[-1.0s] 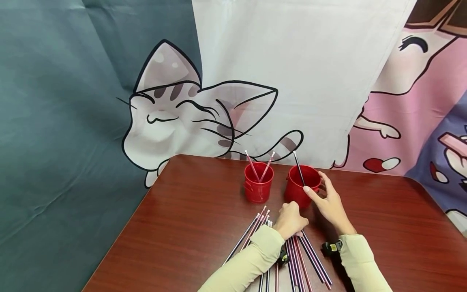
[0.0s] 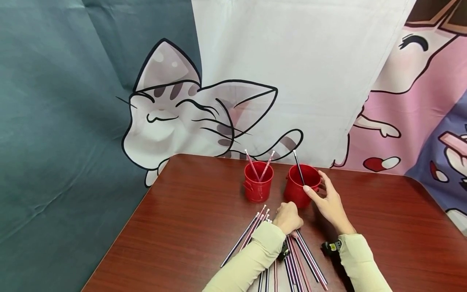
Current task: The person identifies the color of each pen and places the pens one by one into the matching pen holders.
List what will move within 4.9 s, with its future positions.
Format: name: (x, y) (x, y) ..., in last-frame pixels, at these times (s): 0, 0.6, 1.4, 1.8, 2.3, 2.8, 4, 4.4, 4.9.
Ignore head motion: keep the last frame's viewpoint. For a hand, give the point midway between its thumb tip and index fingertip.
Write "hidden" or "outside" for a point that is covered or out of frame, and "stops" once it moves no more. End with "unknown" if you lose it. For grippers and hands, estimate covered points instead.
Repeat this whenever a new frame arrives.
dark blue striped pencil: (311, 253) (304, 249) (302, 208) (299, 184) (304, 163) (308, 158) (302, 175) (302, 173) (301, 171)
left hand: (297, 223) (298, 219) (304, 187) (304, 164) (312, 143) (316, 138) (305, 169) (304, 173) (290, 175)

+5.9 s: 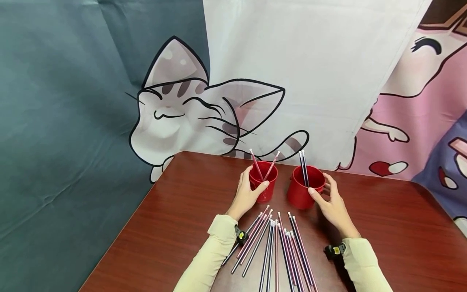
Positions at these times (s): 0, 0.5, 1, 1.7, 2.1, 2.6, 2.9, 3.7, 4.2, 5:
red striped pencil: (305, 252) (305, 252) (305, 252) (305, 252) (305, 252) (306, 252) (302, 233) (289, 171) (277, 157) (269, 172)
right hand: (318, 183) (320, 183) (328, 180) (299, 226) (301, 232) (300, 230) (297, 211) (294, 154) (286, 139) (272, 163)

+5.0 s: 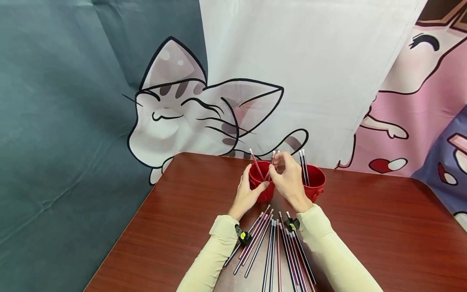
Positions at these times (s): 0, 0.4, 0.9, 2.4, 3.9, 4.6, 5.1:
dark blue striped pencil: (301, 247) (301, 247) (301, 247) (301, 247) (301, 247) (302, 246) (299, 227)
right hand: (272, 162) (270, 170) (269, 171) (317, 178) (315, 176) stops

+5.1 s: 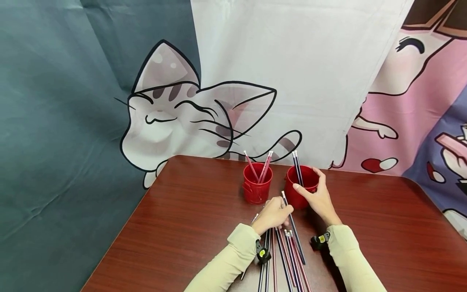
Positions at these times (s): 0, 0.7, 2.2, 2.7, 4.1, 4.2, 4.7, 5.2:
dark blue striped pencil: (293, 227) (288, 177) (297, 171) stops
left hand: (289, 212) (286, 164) (294, 168) (293, 170) (255, 174) (252, 174) stops
right hand: (306, 177) (307, 178) (306, 177) (306, 177) (306, 178) (306, 178) (307, 178) (317, 177)

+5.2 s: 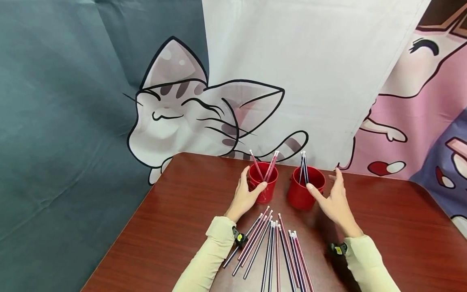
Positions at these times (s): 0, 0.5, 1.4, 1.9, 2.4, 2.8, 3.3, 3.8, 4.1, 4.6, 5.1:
red striped pencil: (304, 264) (304, 264) (306, 266) (301, 248) (294, 209) (289, 184) (277, 158) (274, 160) (271, 165) (267, 176) (267, 177)
right hand: (324, 178) (310, 226) (300, 246) (300, 222) (296, 188) (293, 166) (285, 141) (282, 142) (276, 148) (269, 168) (267, 172)

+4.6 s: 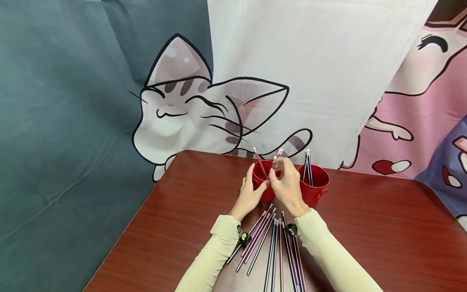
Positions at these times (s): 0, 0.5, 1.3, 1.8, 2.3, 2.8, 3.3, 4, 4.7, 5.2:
red striped pencil: (300, 264) (300, 264) (300, 264) (300, 264) (302, 266) (305, 266) (304, 253) (291, 227) (285, 181) (282, 156)
right hand: (273, 166) (271, 170) (284, 197) (300, 238) (299, 248) (298, 247) (299, 231) (294, 209) (289, 167) (291, 143)

